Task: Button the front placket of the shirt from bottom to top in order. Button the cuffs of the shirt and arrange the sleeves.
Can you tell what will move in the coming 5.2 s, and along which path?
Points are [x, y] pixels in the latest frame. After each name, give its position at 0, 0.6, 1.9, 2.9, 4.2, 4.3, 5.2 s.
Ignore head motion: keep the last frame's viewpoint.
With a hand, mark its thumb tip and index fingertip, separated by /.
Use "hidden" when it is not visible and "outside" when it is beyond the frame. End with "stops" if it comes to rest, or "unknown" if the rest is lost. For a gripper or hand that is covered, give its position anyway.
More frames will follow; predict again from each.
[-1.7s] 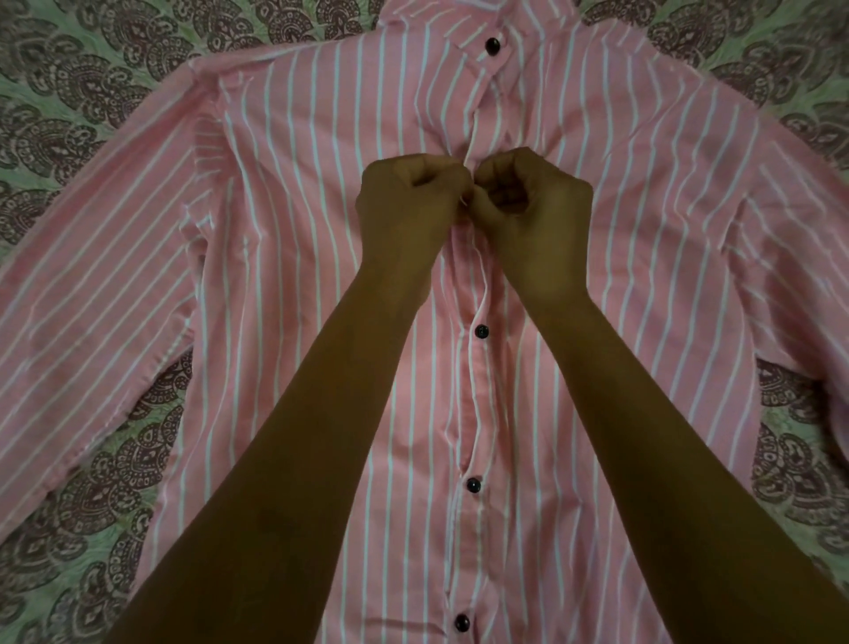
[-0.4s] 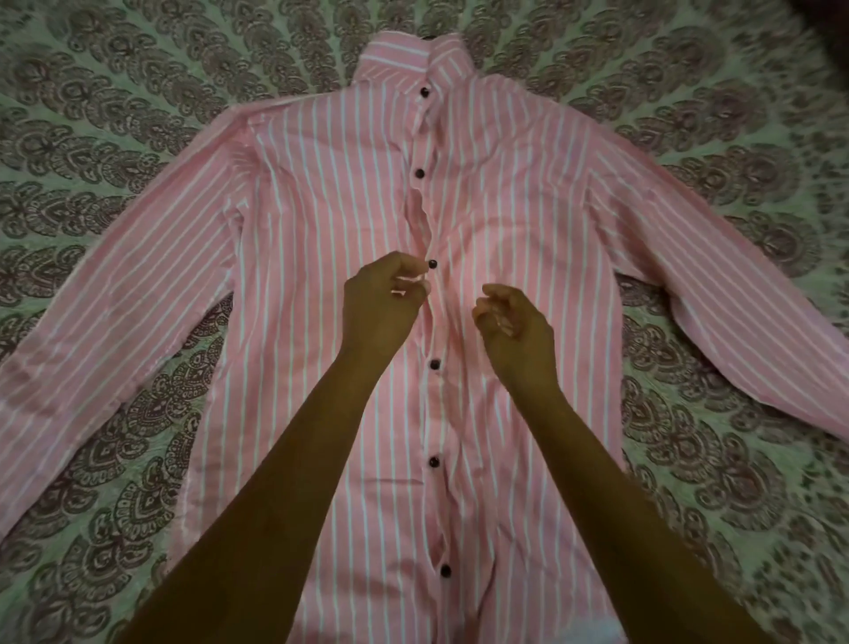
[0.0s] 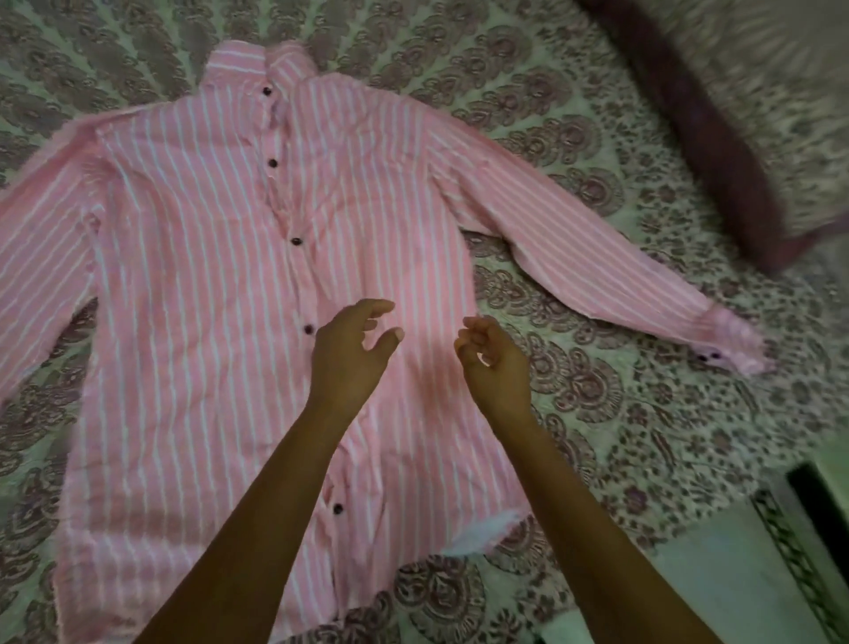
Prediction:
pink striped shirt: [302, 308] [302, 308] [321, 322] [313, 315] stops
left hand: [400, 327]/[393, 304] [639, 386]/[640, 366] [686, 374]/[655, 367] [678, 367]/[683, 350] [682, 375]/[675, 365] [680, 380]/[678, 371] [677, 376]/[690, 380]
right hand: [460, 339]/[461, 322] [718, 379]/[729, 354] [720, 364]/[715, 359] [693, 378]/[695, 372] [686, 374]/[692, 363] stops

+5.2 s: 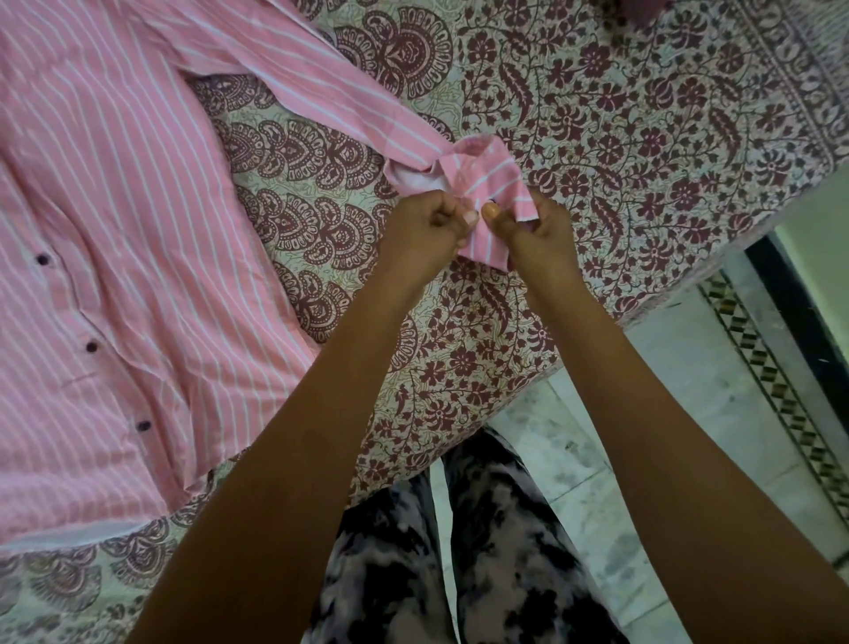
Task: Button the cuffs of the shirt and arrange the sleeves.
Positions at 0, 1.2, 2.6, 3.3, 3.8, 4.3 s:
pink striped shirt: [66, 236] [75, 238] [87, 237] [40, 244] stops
left hand: [469, 217]/[473, 220] [469, 218]/[483, 213] [484, 206]/[481, 192] [423, 274]/[407, 249] [27, 546]/outside outside
right hand: [483, 210]/[486, 202] [464, 200]/[474, 176] [547, 200]/[552, 199] [548, 270]/[594, 237] [115, 543]/[265, 374] outside

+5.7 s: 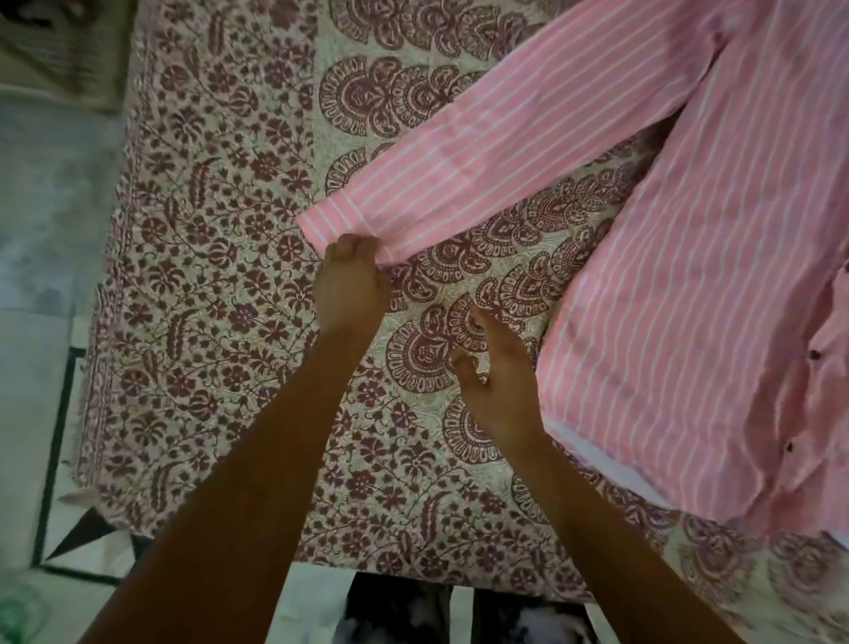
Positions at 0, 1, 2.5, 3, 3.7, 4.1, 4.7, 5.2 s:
pink striped shirt: [783, 239] [762, 249] [727, 261] [732, 270] [838, 243] [845, 249] outside outside
left hand: [374, 268]/[370, 239] [357, 265]/[357, 253] [418, 310]/[423, 305] [426, 315]/[435, 309] [454, 326]/[469, 323] [481, 323]/[480, 309] [521, 327]/[517, 320] [541, 325]/[540, 333]
right hand: [457, 351]/[470, 311] [481, 310]/[486, 321] [433, 323]/[425, 315] [457, 329]/[441, 328] [469, 338]/[469, 331] [490, 337]/[487, 332] [529, 336]/[526, 331] [540, 344]/[548, 341]

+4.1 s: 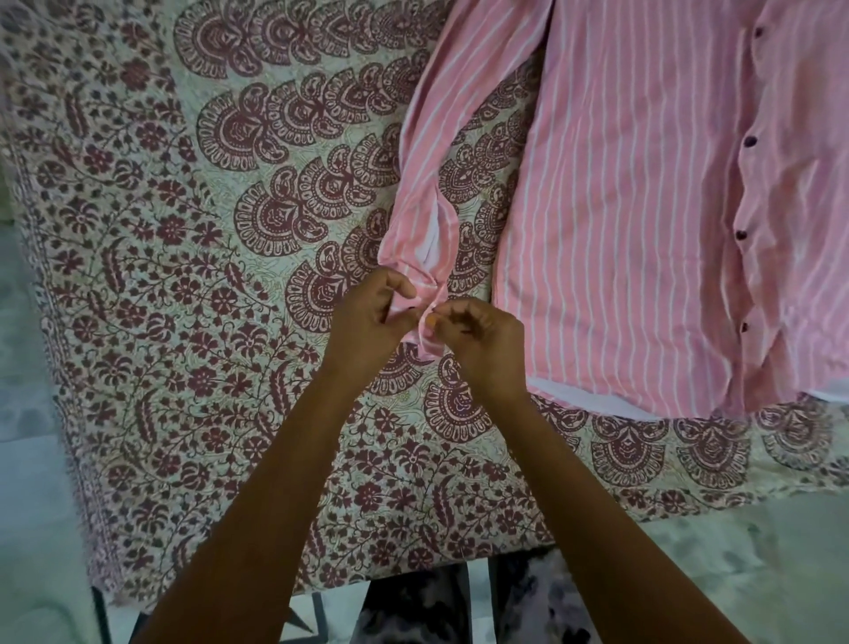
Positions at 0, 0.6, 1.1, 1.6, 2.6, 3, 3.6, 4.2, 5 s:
pink striped shirt: [736, 126] [754, 128] [758, 134] [757, 132] [763, 126] [757, 124] [756, 118] [697, 115] [732, 104]
left hand: [421, 311]/[414, 299] [459, 302]/[452, 297] [477, 295]/[476, 303] [496, 293]/[507, 259] [491, 272]/[478, 239] [489, 304]/[511, 289] [324, 324]/[301, 303] [288, 319]/[278, 318] [278, 244]/[275, 219]
right hand: [435, 321]/[430, 317] [467, 309]/[465, 304] [483, 312]/[485, 308] [496, 303]/[497, 301] [498, 286]/[503, 291] [504, 252]/[484, 260] [360, 348]/[365, 336] [327, 333]/[323, 344] [435, 209]/[430, 204]

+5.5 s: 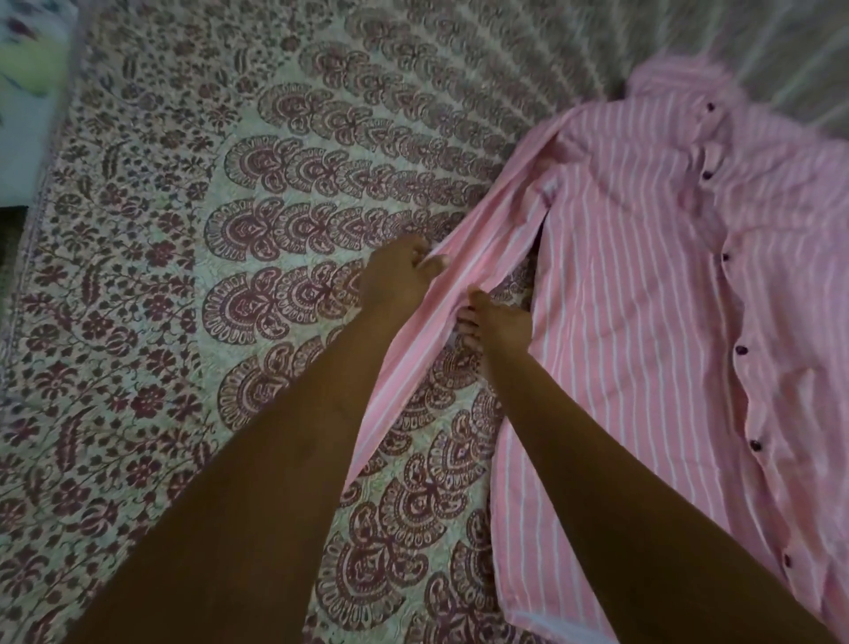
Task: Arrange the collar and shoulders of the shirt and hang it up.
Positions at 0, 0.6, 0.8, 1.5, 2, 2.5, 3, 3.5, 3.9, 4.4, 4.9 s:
pink striped shirt: [730, 332] [735, 327] [735, 327] [717, 323] [710, 321] [768, 353] [808, 393] [797, 400] [806, 402] [817, 396] [807, 394]
black hanger with gold hook: hidden hidden hidden hidden hidden [763, 75] [789, 112] [801, 117] [802, 120] [819, 127] [793, 137]
left hand: [444, 255]/[427, 253] [449, 191]/[449, 192] [539, 168]/[536, 167] [596, 104]/[592, 118] [603, 82]/[589, 100] [746, 100]/[685, 122] [752, 98]/[727, 139] [745, 144]/[705, 123] [679, 136]/[710, 128] [783, 119]/[771, 91] [753, 71]/[738, 97]
right hand: [465, 292]/[461, 305] [571, 258]/[573, 258] [677, 212]/[680, 198] [749, 107]/[757, 112] [756, 103]/[770, 123] [845, 122]/[809, 142] [834, 79]/[810, 123] outside/[824, 131] outside outside outside

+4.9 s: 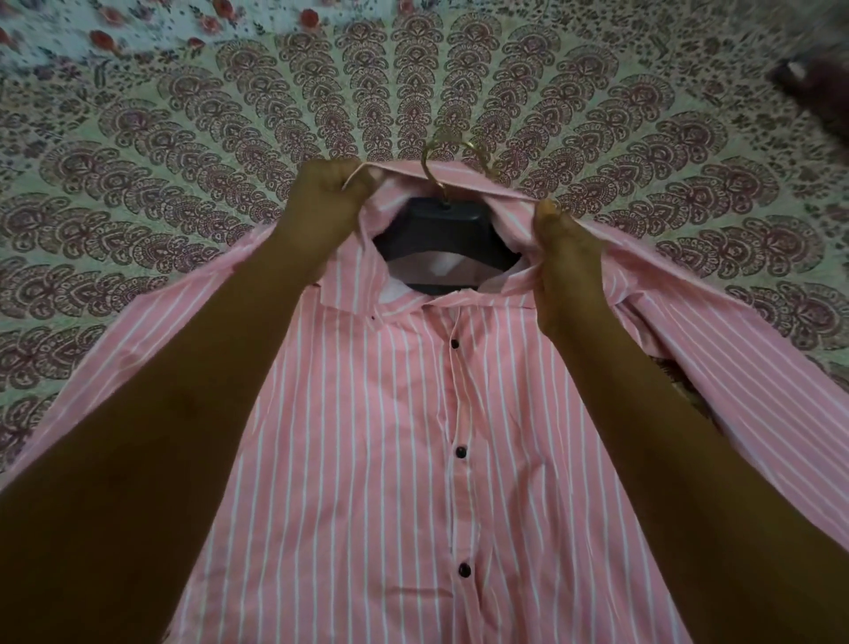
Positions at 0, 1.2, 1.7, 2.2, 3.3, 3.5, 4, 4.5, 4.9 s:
black hanger with gold hook: [446, 230] [440, 204] [438, 195] [441, 196] [443, 183] [435, 165] hidden hidden hidden
left hand: [380, 167]/[381, 193] [346, 220]/[351, 228] [358, 235]/[371, 249] [378, 285]/[387, 270] [406, 236]/[385, 207] [391, 222]/[381, 186] unknown
right hand: [535, 208]/[536, 226] [532, 238]/[530, 199] [515, 273]/[520, 246] [518, 252]/[528, 253] [494, 242]/[551, 192] [488, 223]/[522, 190] unknown

